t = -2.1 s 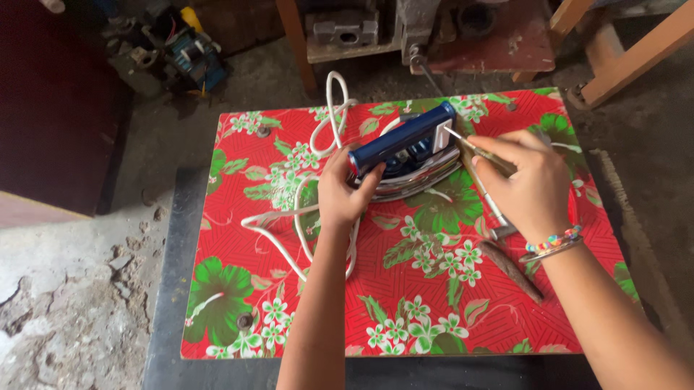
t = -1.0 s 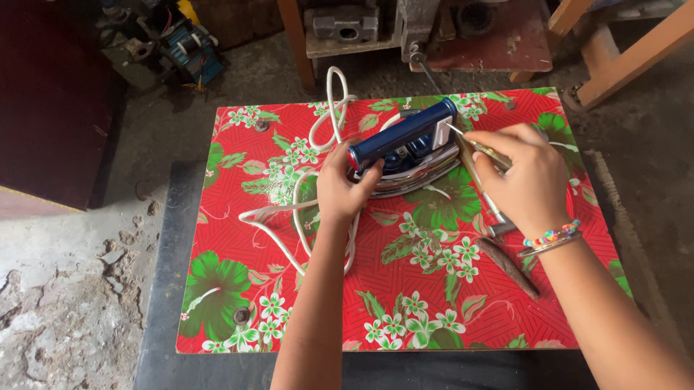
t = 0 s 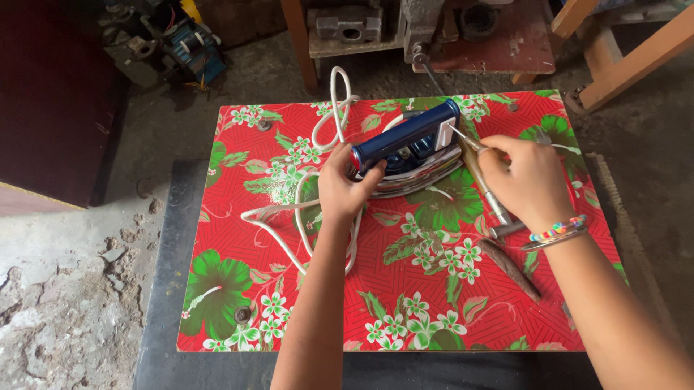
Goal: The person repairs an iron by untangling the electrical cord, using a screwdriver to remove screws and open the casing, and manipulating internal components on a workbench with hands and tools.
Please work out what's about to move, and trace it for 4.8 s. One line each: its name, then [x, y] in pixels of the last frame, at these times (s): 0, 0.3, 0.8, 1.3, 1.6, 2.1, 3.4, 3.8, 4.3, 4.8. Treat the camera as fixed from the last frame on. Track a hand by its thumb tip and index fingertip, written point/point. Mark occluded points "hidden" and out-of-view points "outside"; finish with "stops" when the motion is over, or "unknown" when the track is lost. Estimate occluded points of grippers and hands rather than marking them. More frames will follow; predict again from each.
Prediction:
slim screwdriver with olive handle: [477, 146] [479, 149] [478, 146] [483, 151] [483, 150] [476, 135] [456, 120] [465, 123] [465, 123] [487, 137]
right hand: [482, 151]/[483, 141] [482, 156]/[480, 142] [483, 151]/[484, 139] [480, 160]/[482, 141] [474, 151]/[482, 137] [479, 146]/[479, 132] [445, 124]/[458, 119] [448, 128]/[459, 132] [448, 127]/[455, 123] [464, 136]/[467, 132]

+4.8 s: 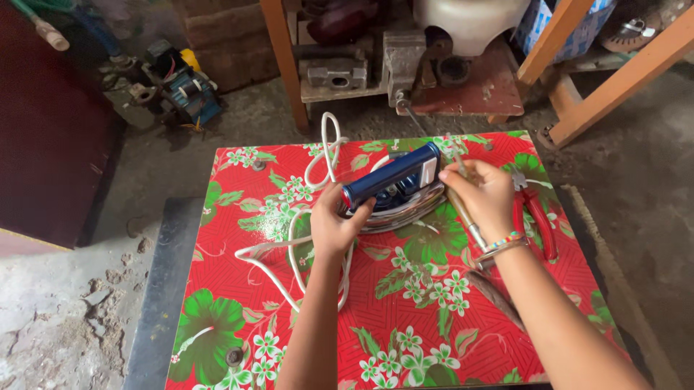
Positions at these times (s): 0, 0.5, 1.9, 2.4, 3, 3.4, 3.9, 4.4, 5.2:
slim screwdriver with olive handle: [467, 177] [449, 220] [461, 214] [460, 213] [453, 211] [455, 205] [453, 198] [455, 207] [452, 208]
right hand: [446, 176]/[449, 171] [438, 227]/[443, 215] [458, 221]/[457, 203] [457, 216]/[454, 199] [453, 214]/[447, 198] [455, 211]/[451, 194] [462, 206]/[453, 192] [451, 210]/[450, 196] [446, 212]/[444, 196]

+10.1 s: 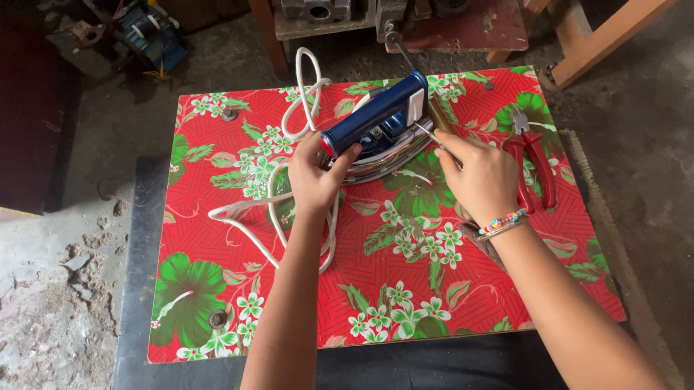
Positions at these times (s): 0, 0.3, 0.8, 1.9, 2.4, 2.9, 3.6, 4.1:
right hand: [438, 150]/[438, 133] [440, 149]/[442, 137] [443, 154]/[438, 134] [448, 154]/[451, 139] [448, 149]/[445, 141] stops

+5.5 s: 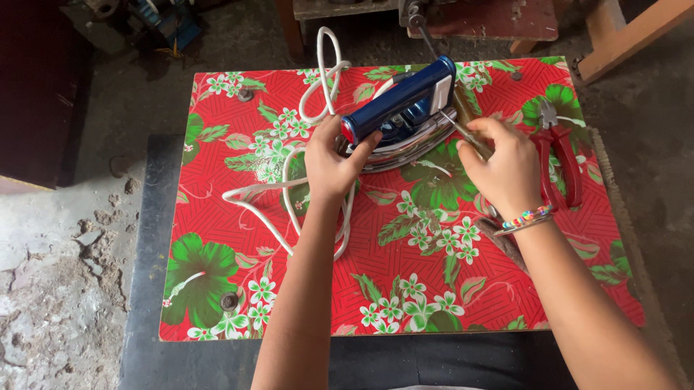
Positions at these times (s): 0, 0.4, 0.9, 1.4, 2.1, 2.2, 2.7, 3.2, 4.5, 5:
slim screwdriver with olive handle: [473, 141] [470, 143] [471, 153] [443, 184] stops
right hand: [465, 142]/[471, 127] [466, 149]/[468, 131] [462, 160]/[464, 142] [447, 142]/[449, 134] [439, 110]/[445, 109] [440, 110]/[445, 110] [438, 108]/[442, 110] [442, 112]/[445, 114] [455, 180]/[458, 173] [454, 184]/[455, 177]

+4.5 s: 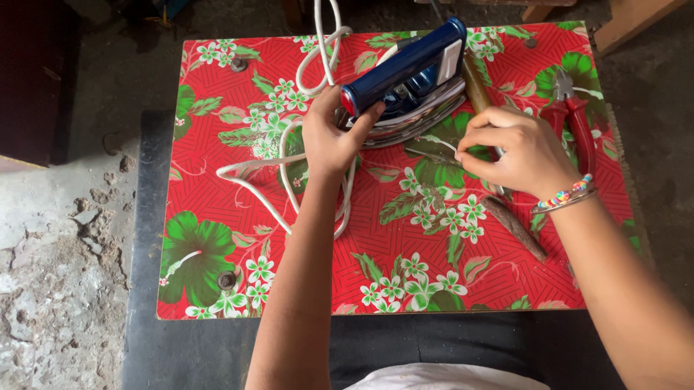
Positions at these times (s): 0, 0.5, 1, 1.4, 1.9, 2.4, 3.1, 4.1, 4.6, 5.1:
slim screwdriver with olive handle: [446, 159] [446, 159] [456, 181] [446, 186] stops
right hand: [462, 157]/[465, 149] [460, 162]/[462, 154] [467, 169]/[466, 159] [442, 159]/[449, 145] [442, 155]/[446, 150] [445, 154]/[452, 142] [442, 154]/[443, 148] [448, 158]/[446, 141] [447, 161]/[443, 146] [447, 160]/[439, 147]

